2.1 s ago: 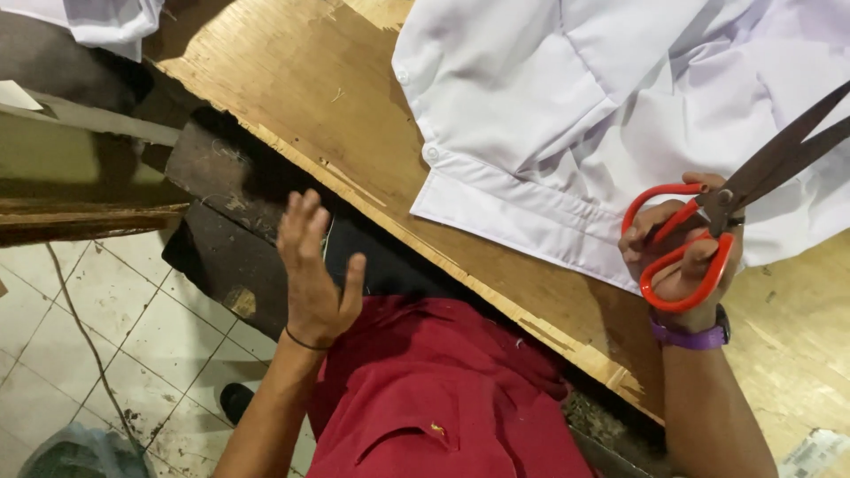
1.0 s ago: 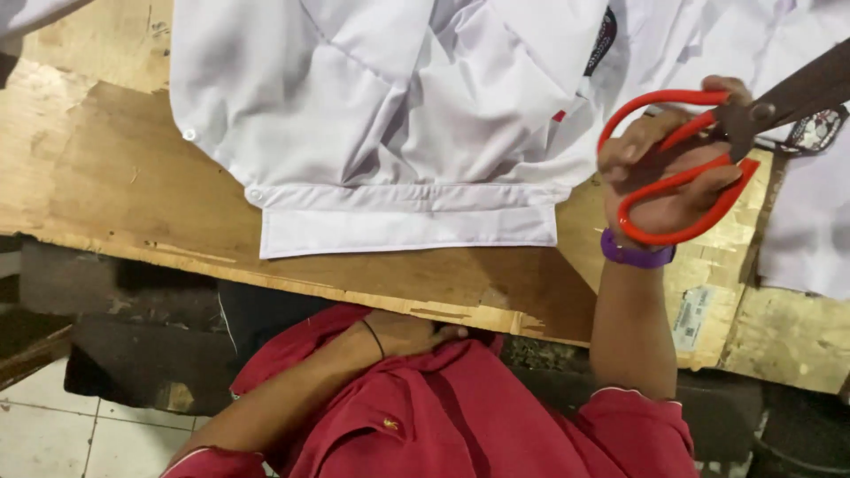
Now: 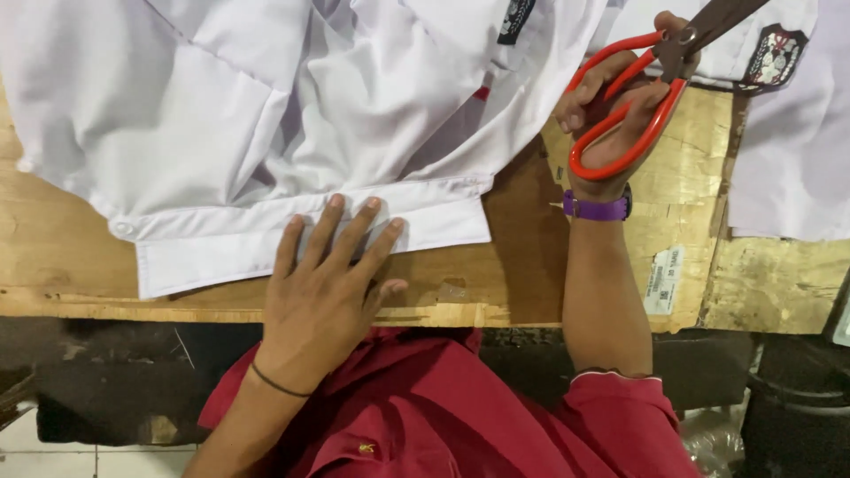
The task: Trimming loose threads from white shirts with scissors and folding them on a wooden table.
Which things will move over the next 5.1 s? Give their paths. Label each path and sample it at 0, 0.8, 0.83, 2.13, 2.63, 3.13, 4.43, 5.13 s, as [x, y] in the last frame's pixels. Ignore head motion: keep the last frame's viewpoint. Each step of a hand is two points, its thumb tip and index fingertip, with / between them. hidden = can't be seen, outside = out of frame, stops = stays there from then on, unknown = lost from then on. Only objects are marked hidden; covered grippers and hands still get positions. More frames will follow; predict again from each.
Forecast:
red-handled scissors: [675, 54] [510, 94] [507, 97] [506, 86] [559, 125] [560, 133] [563, 127] [607, 161]
white shirt with pocket badge: [305, 106] [269, 109] [258, 110] [292, 71] [318, 33] [324, 44] [302, 93] [304, 129]
left hand: [404, 281]/[396, 223] [193, 199]/[115, 158] [188, 194]/[108, 150] unknown
right hand: [661, 93]/[655, 23] [498, 114]/[516, 83] [493, 122]/[510, 88] [475, 109]/[530, 91] [509, 131]/[575, 110] [540, 159]/[568, 124] [539, 147]/[576, 125] [589, 130]/[601, 103]

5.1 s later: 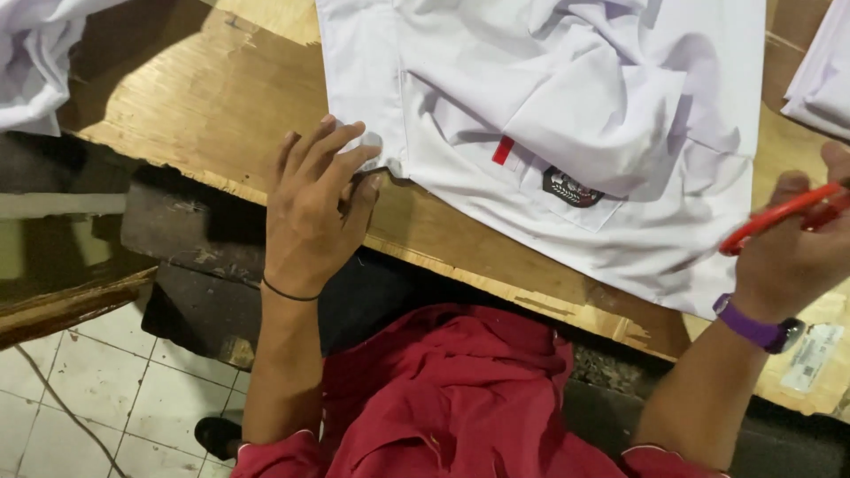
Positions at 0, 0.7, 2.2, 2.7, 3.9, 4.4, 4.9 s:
red-handled scissors: [813, 207] [583, 271] [661, 301] [638, 319] [681, 321] [663, 304] [630, 270]
white shirt with pocket badge: [564, 100] [556, 128] [546, 133] [546, 133] [564, 126] stops
left hand: [375, 172]/[376, 151] [465, 194]/[471, 198] [170, 255]/[151, 235] [474, 349]/[482, 335] [546, 209]/[564, 188] [540, 197]/[555, 201] [549, 201]/[558, 194]
right hand: [801, 172]/[827, 149] [597, 302]/[602, 247] [648, 327]/[683, 277] [637, 351]/[654, 302] [655, 336]/[710, 306] [666, 332]/[694, 288] [639, 298]/[659, 254]

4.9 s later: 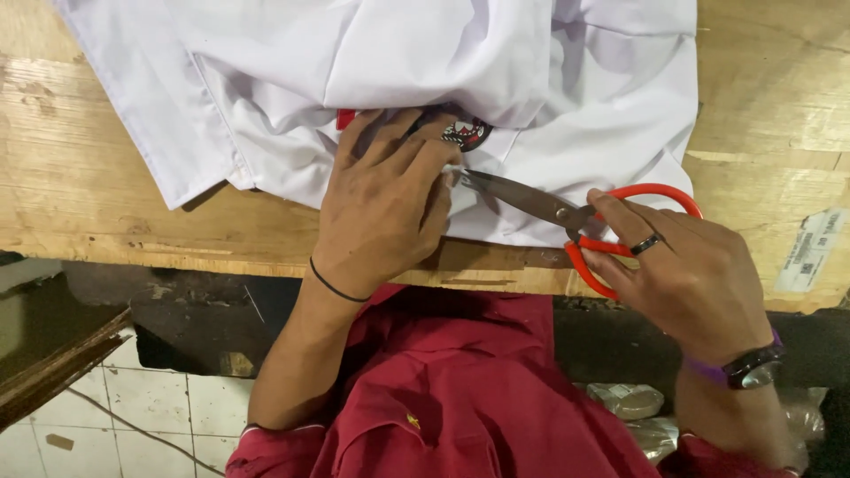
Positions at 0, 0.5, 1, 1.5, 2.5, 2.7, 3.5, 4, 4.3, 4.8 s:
red-handled scissors: [574, 219] [569, 216] [566, 212] [584, 246] [582, 217] [576, 215] [571, 215] [567, 215] [581, 220] [751, 227]
white shirt with pocket badge: [418, 80] [422, 82] [423, 82] [426, 81] [420, 80] [420, 81] [423, 78] [424, 76] [427, 78] [443, 84]
left hand: [444, 174]/[452, 163] [440, 166]/[450, 172] [431, 164]/[445, 163] [422, 171]/[442, 167] [432, 161]/[414, 147] [437, 165]/[414, 144] [447, 166]/[411, 139] [447, 167]/[405, 140] [443, 165]/[412, 142] [471, 305]/[465, 234]
right hand: [592, 246]/[600, 196] [580, 244]/[591, 195] [578, 237]/[588, 189] [605, 287]/[586, 231] [596, 255]/[603, 193] [593, 256]/[598, 191] [591, 252]/[593, 191] [587, 253]/[589, 196] [599, 257]/[595, 198] [797, 255]/[736, 201]

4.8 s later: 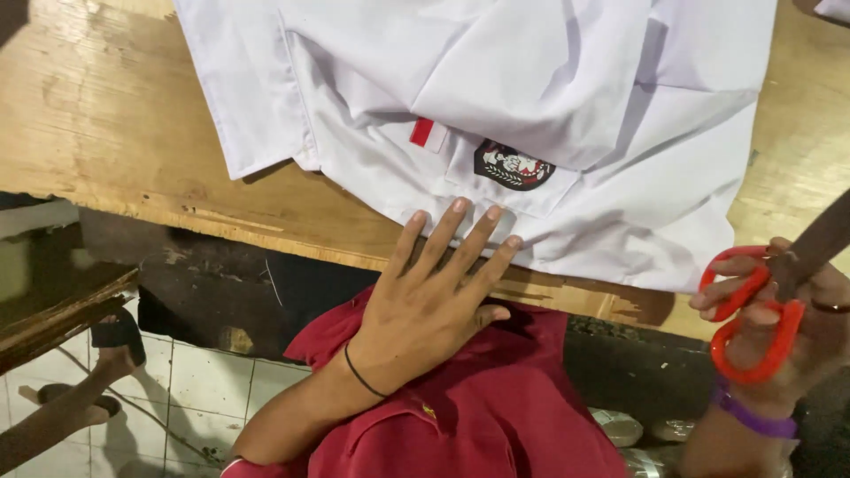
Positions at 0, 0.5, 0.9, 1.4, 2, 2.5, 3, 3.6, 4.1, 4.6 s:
red-handled scissors: [786, 272] [702, 245] [708, 268] [569, 244] [557, 230] [554, 230] [545, 222] [616, 265] [602, 315] [592, 309]
white shirt with pocket badge: [505, 93] [505, 93] [505, 93] [502, 71] [506, 75] [503, 77] [504, 75] [498, 88] [493, 93] [494, 96]
left hand: [502, 310]/[516, 239] [441, 335]/[445, 284] [371, 306]/[350, 274] [436, 159]/[428, 150] [430, 150]/[445, 151] [426, 150]/[437, 152] [435, 154]/[441, 154] [147, 186]/[157, 183] [462, 220]/[475, 230] [456, 225]/[481, 236]
right hand: [831, 305]/[774, 244] [680, 262]/[721, 228] [685, 284]/[734, 255] [574, 276]/[597, 227] [561, 262]/[579, 207] [559, 261]/[577, 207] [552, 258]/[569, 200] [625, 293]/[641, 244] [612, 354]/[623, 296] [607, 345]/[614, 292]

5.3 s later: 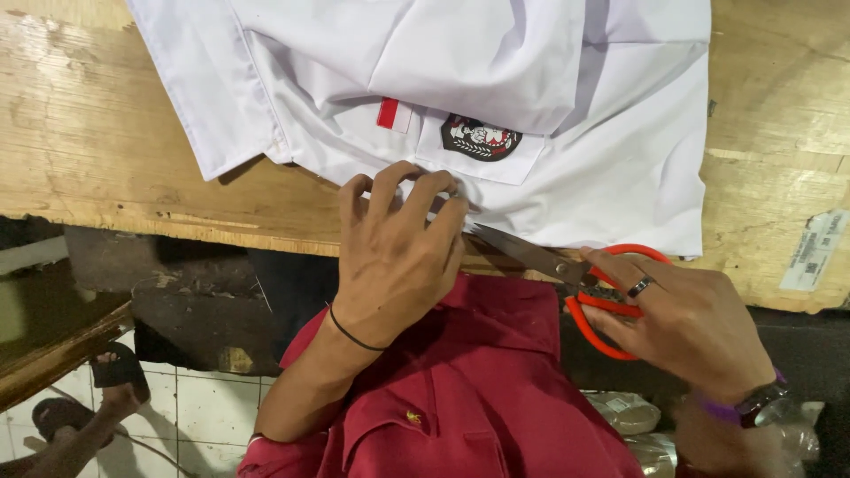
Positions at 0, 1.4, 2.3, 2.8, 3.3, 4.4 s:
red-handled scissors: [572, 272] [549, 257] [620, 257] [571, 229] [495, 147] [529, 64]
white shirt with pocket badge: [454, 82] [463, 77] [425, 84] [425, 84] [425, 84] outside
left hand: [443, 216]/[455, 209] [448, 216]/[456, 216] [118, 241]/[63, 234] [366, 289]/[350, 264] [215, 215]/[183, 184] [311, 169]/[292, 118]
right hand: [588, 304]/[582, 251] [562, 292]/[568, 239] [627, 285]/[649, 239] [591, 262]/[593, 207] [523, 185]/[495, 106] [518, 117]/[545, 22]

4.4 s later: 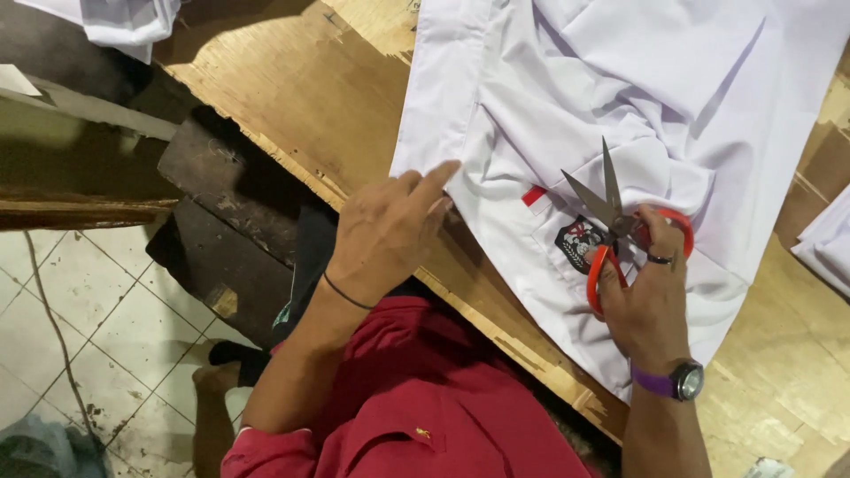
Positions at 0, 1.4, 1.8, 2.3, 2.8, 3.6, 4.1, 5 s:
red-handled scissors: [619, 226] [621, 232] [621, 232] [620, 232] [621, 232] [619, 233] [670, 243] [782, 275]
white shirt with pocket badge: [618, 146] [618, 150] [618, 147] [620, 146] [609, 144] [609, 144] [609, 144] [578, 156]
left hand: [444, 206]/[457, 170] [446, 218]/[450, 163] [464, 208]/[453, 165] [447, 200]/[459, 192] [472, 222]/[478, 212] [296, 160]/[320, 169] [430, 158]/[430, 120] [427, 227]/[436, 164]
right hand: [591, 253]/[643, 207] [597, 256]/[645, 210] [595, 257]/[646, 208] [594, 256]/[644, 209] [593, 256]/[645, 208] [594, 260]/[647, 213] [645, 269]/[694, 222] [765, 300]/[783, 285]

